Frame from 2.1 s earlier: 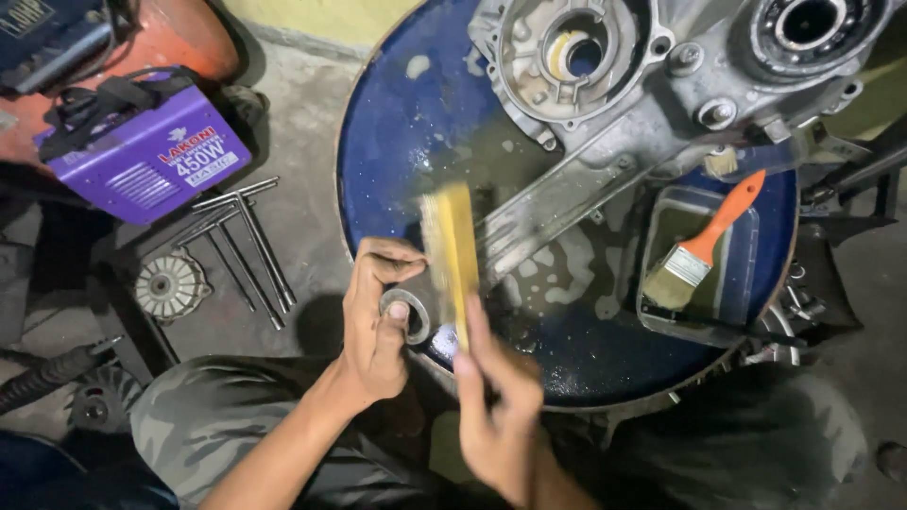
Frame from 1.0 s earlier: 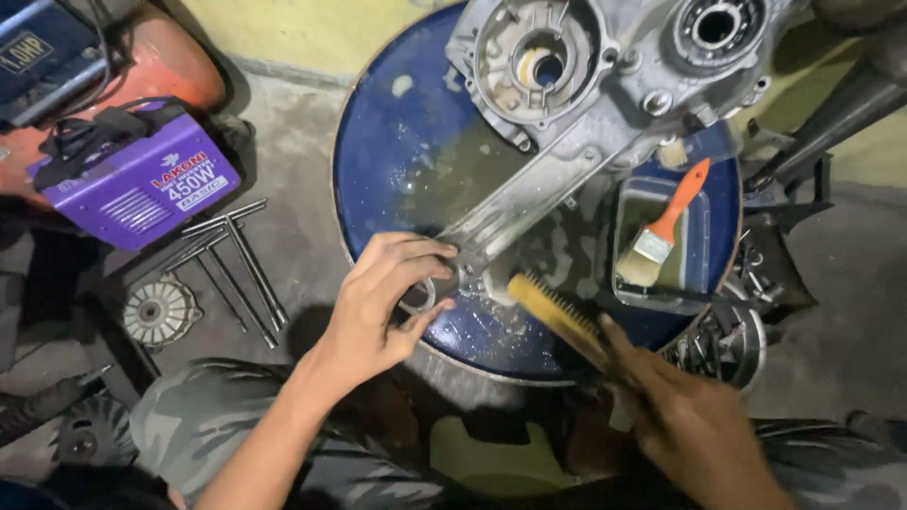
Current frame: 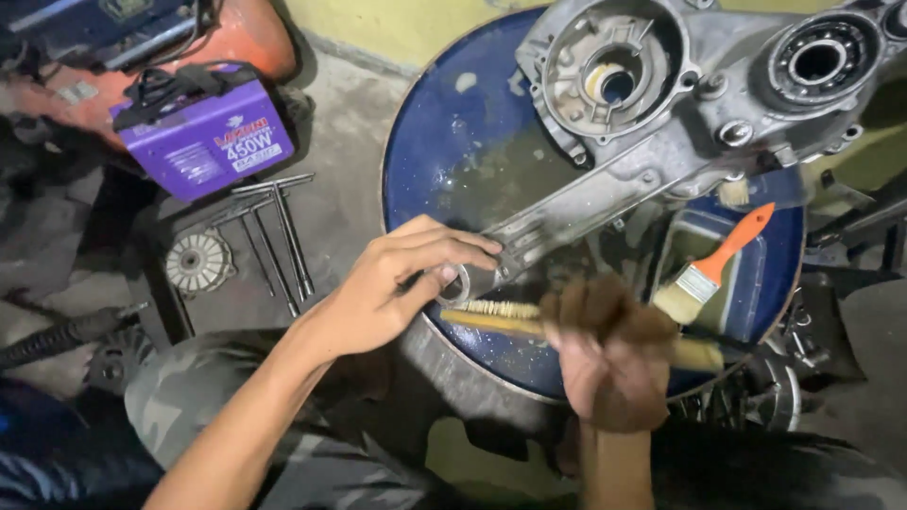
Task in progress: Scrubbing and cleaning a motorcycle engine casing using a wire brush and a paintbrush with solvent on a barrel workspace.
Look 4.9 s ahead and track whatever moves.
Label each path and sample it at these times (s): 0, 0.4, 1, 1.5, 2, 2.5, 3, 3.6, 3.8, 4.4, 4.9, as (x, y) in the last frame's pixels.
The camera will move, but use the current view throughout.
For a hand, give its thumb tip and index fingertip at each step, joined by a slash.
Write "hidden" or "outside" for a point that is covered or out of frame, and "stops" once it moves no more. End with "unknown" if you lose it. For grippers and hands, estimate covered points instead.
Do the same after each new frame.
wooden-handled wire brush: (567, 334) (541, 333) (549, 335) (545, 334) (586, 329) (576, 331) (532, 329) (571, 334) (545, 324) (859, 310) (848, 304)
silver motorcycle engine casing: (663, 149) (664, 139) (662, 139) (661, 139) (672, 131) (675, 135) (684, 130) (687, 135) (687, 128) (701, 130) (717, 126)
left hand: (449, 267)/(489, 269) (442, 265)/(497, 260) (441, 274)/(499, 267) (447, 270)/(503, 267) (450, 268)/(498, 271) (461, 268)/(502, 269) (459, 268)/(503, 267) (453, 273)/(507, 266) (459, 273)/(511, 263) (464, 288)/(506, 277) (533, 272)/(496, 277)
right hand: (611, 357)/(611, 360) (593, 342)/(567, 365) (590, 324)/(578, 365) (602, 329)/(581, 362) (654, 328)/(617, 367) (600, 314)/(580, 346) (545, 319)/(534, 353) (587, 329)/(586, 366) (565, 308)/(567, 351) (843, 286)/(818, 339) (838, 288)/(810, 329)

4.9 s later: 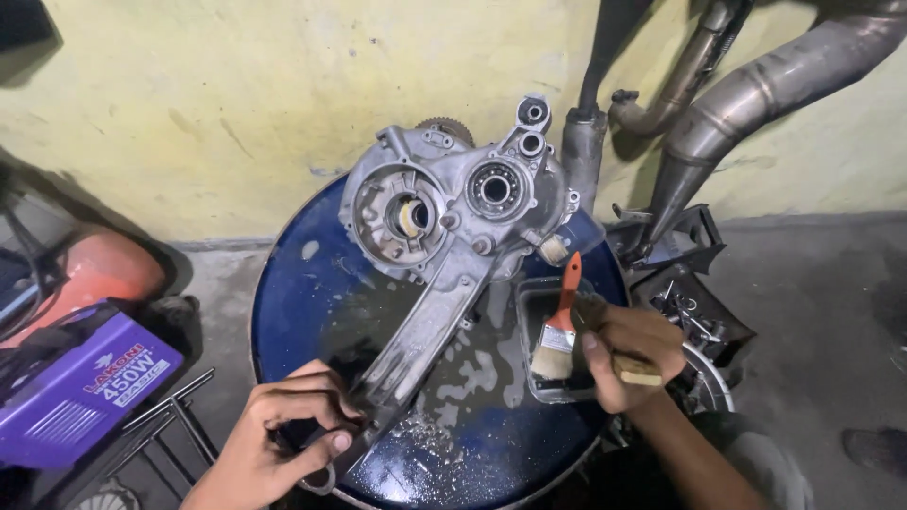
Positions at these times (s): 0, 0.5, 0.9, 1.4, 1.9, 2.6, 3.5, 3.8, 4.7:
wooden-handled wire brush: (607, 340) (602, 314) (631, 285) (596, 272) (593, 276) (620, 275) (537, 287) (539, 304) (531, 297)
left hand: (353, 434)/(333, 447) (353, 418)/(329, 445) (353, 418)/(328, 443) (351, 424)/(334, 446) (342, 423)/(323, 445) (344, 423)/(359, 397) (345, 425)/(380, 386) (349, 421)/(381, 389) (359, 465)/(367, 377)
right hand: (588, 334)/(601, 366) (583, 297)/(599, 339) (644, 262)/(644, 289) (611, 231)/(615, 250) (606, 231)/(619, 241) (655, 248)/(648, 277) (590, 257)/(579, 278) (586, 274)/(578, 293) (586, 280)/(574, 275)

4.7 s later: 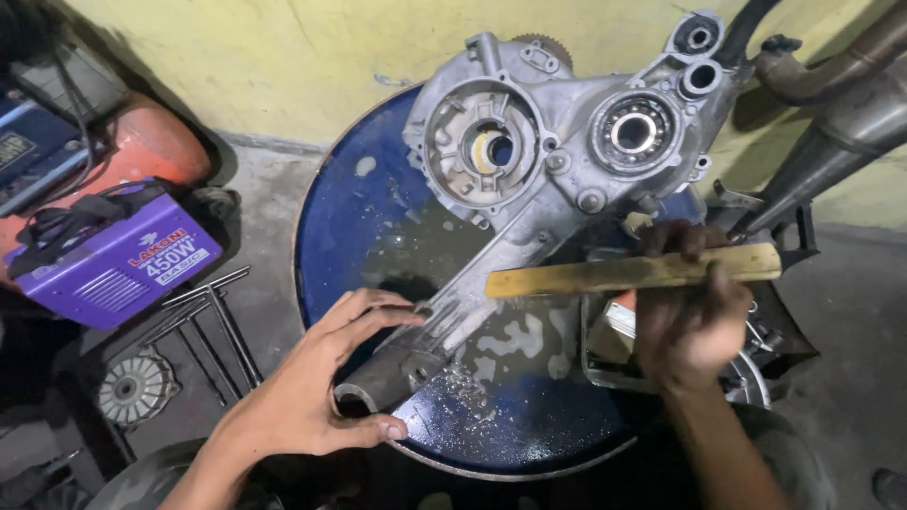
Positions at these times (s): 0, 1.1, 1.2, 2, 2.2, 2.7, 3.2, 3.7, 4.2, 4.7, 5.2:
wooden-handled wire brush: (631, 273) (495, 338) (501, 335) (500, 336) (512, 336) (481, 337) (438, 383) (441, 352) (419, 373) (424, 390) (466, 337)
silver motorcycle engine casing: (553, 203) (546, 204) (545, 203) (544, 203) (543, 204) (546, 203) (535, 208) (537, 206) (541, 206) (541, 201) (546, 201)
left hand: (409, 422)/(426, 325) (393, 426)/(421, 356) (392, 428)/(421, 357) (360, 400)/(375, 379) (341, 388)/(357, 373) (345, 387)/(340, 387) (374, 378)/(331, 400) (380, 378)/(365, 390) (360, 414)/(344, 381) (369, 441)/(339, 388) (372, 409)/(341, 385)
right hand: (714, 269)/(694, 258) (545, 379)/(513, 339) (551, 375)/(524, 334) (543, 390)/(525, 352) (555, 390)/(533, 346) (521, 399)/(507, 360) (445, 474)/(453, 408) (457, 430)/(451, 364) (457, 436)/(439, 379) (470, 445)/(442, 394) (496, 398)/(469, 348)

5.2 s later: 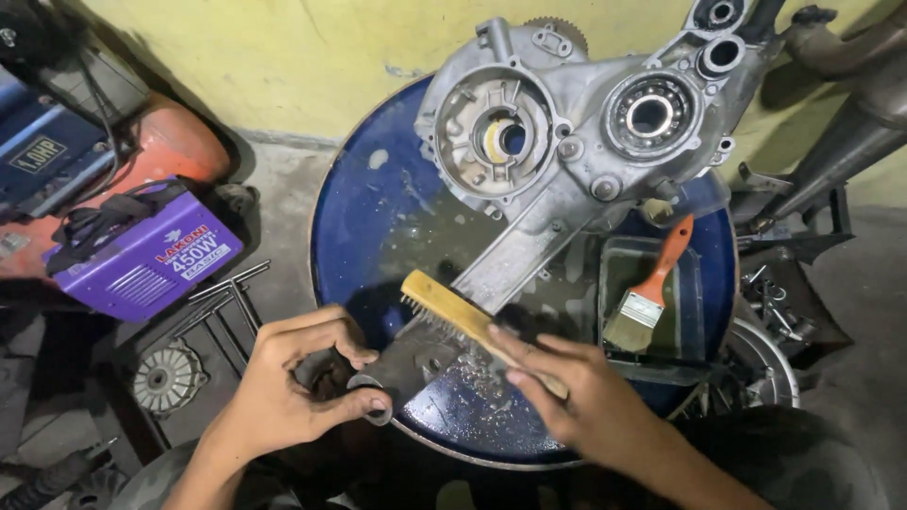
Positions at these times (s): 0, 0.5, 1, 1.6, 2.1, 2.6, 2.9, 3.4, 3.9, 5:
wooden-handled wire brush: (482, 329) (462, 374) (503, 325) (467, 356) (510, 360) (470, 346) (483, 353) (464, 342) (519, 357) (538, 360)
left hand: (389, 398)/(359, 375) (393, 404)/(372, 369) (397, 419)/(380, 370) (403, 433)/(398, 371) (411, 439)/(410, 367) (419, 438)/(420, 374) (430, 441)/(426, 377) (437, 407)/(428, 369) (433, 412)/(426, 371) (417, 418)/(401, 384)
right hand: (512, 389)/(485, 339) (508, 413)/(476, 364) (530, 384)/(506, 330) (500, 415)/(472, 352) (542, 416)/(503, 357) (507, 415)/(475, 359) (524, 412)/(491, 361) (497, 411)/(469, 359) (565, 404)/(525, 354) (589, 403)/(548, 362)

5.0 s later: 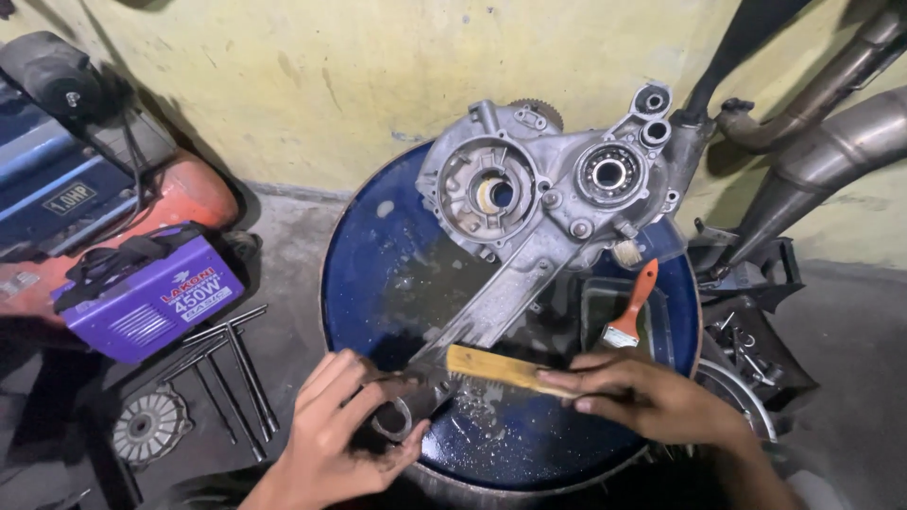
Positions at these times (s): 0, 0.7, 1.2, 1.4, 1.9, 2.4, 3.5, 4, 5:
wooden-handled wire brush: (527, 375) (490, 386) (521, 342) (484, 385) (484, 390) (676, 323) (628, 338) (580, 341) (571, 326)
left hand: (426, 416)/(412, 388) (416, 407)/(407, 401) (421, 408)/(406, 402) (417, 409)/(406, 403) (413, 407)/(405, 407) (413, 406)/(409, 403) (425, 398)/(414, 406) stops
right hand: (573, 412)/(536, 377) (528, 423)/(497, 385) (555, 386)/(533, 356) (508, 426)/(497, 401) (517, 434)/(514, 419) (719, 379)/(723, 344) (666, 377)/(665, 345) (615, 391)/(600, 347) (601, 387)/(592, 349)

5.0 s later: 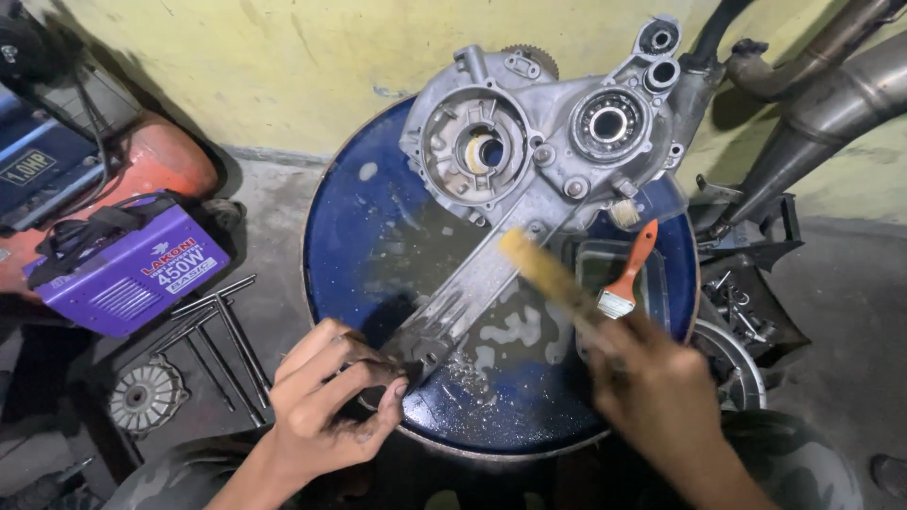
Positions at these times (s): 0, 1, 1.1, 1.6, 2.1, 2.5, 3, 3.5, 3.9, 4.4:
wooden-handled wire brush: (564, 293) (546, 285) (545, 289) (510, 338) (530, 326) (503, 356) (573, 252) (485, 360) (465, 342) (429, 308)
left hand: (401, 376)/(391, 386) (400, 379)/(393, 384) (401, 378)/(395, 383) (400, 386)/(394, 382) (389, 392)/(390, 377) (415, 411)/(393, 370) (426, 397)/(402, 361) (437, 386)/(408, 348) (434, 379)/(406, 349) (430, 379)/(405, 351)
right hand: (594, 355)/(586, 317) (572, 332)/(566, 300) (570, 333)/(564, 302) (544, 374)/(530, 358) (554, 368)/(545, 333) (524, 402)/(516, 377) (596, 307)/(592, 277) (513, 403)/(508, 380) (488, 385)/(482, 361) (466, 346)/(456, 335)

